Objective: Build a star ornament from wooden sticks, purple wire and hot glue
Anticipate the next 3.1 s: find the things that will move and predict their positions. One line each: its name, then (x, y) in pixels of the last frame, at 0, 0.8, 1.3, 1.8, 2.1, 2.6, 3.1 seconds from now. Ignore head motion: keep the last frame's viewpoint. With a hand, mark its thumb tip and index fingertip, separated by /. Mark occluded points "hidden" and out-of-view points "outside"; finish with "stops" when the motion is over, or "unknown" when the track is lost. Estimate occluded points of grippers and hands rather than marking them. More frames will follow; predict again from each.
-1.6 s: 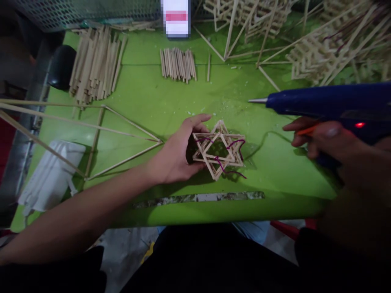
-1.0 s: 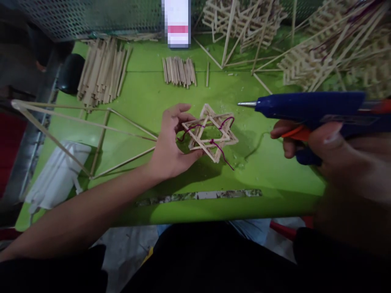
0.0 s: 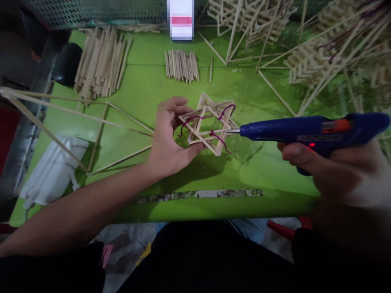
wooden stick star with purple wire: (208, 125) (208, 124) (208, 125) (209, 124) (209, 123) (214, 129) (217, 137)
blue hot glue gun with orange trigger: (310, 135) (312, 134) (313, 133) (313, 129) (325, 118) (311, 138) (286, 150)
left hand: (208, 166)/(184, 105) (200, 174)/(186, 105) (203, 171)/(184, 106) (210, 160)/(188, 105) (212, 146)/(196, 105) (211, 162)/(191, 109) (211, 173)/(200, 116)
right hand: (264, 152)/(277, 145) (265, 150)/(282, 141) (263, 150)/(278, 141) (267, 142)/(284, 143) (281, 131)/(289, 133) (275, 156)/(268, 145) (253, 164)/(254, 157)

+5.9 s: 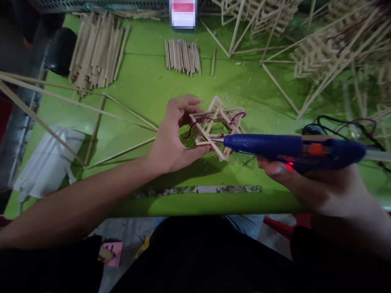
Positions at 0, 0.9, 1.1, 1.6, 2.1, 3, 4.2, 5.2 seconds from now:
wooden stick star with purple wire: (218, 128) (213, 120) (210, 116) (210, 114) (211, 115) (210, 113) (213, 121) (223, 129)
blue hot glue gun with orange trigger: (292, 153) (321, 131) (320, 131) (319, 129) (321, 127) (320, 131) (330, 104) (307, 112)
left hand: (208, 163)/(196, 104) (213, 146)/(192, 99) (211, 143)/(188, 96) (209, 146)/(184, 95) (202, 159)/(183, 96) (200, 156)/(182, 95) (211, 147)/(194, 104) (214, 154)/(215, 122)
right hand: (251, 170)/(262, 164) (277, 141)/(281, 138) (275, 142)/(285, 139) (273, 142)/(278, 135) (277, 140)/(286, 139) (269, 146)/(282, 130) (270, 123)/(281, 116) (242, 137)/(262, 121)

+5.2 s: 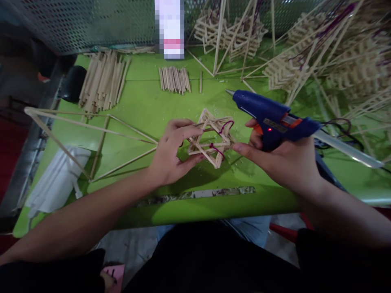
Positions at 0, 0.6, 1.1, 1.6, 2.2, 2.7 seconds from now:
wooden stick star with purple wire: (210, 138) (213, 140) (212, 139) (206, 137) stops
blue hot glue gun with orange trigger: (274, 119) (270, 123) (273, 121) (296, 117) (263, 143) (264, 144)
left hand: (205, 160)/(203, 132) (206, 161)/(204, 137) (205, 162)/(202, 136) (205, 165)/(188, 123) (203, 157)/(185, 120) (205, 161)/(187, 121)
right hand: (227, 143)/(243, 128) (227, 147)/(244, 130) (232, 149)/(243, 130) (265, 130)/(260, 130) (240, 157)/(243, 154) (238, 158)/(246, 161)

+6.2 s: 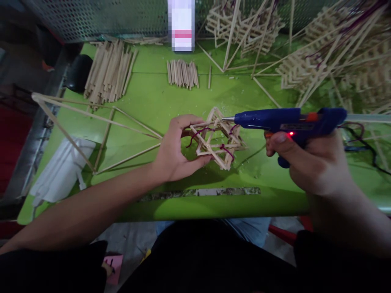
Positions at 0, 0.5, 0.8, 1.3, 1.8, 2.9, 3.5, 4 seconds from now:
wooden stick star with purple wire: (216, 138) (216, 136) (216, 136) (215, 135) (209, 131) (193, 116) (196, 119) (196, 119)
blue hot glue gun with orange trigger: hidden (298, 118) (297, 119) (295, 101) (260, 105) (252, 106) stops
left hand: (211, 168)/(198, 122) (211, 169)/(197, 120) (211, 165)/(196, 121) (212, 161)/(196, 119) (204, 147)/(197, 119) (193, 131)/(177, 99) (198, 137)/(176, 106) (210, 172)/(227, 173)

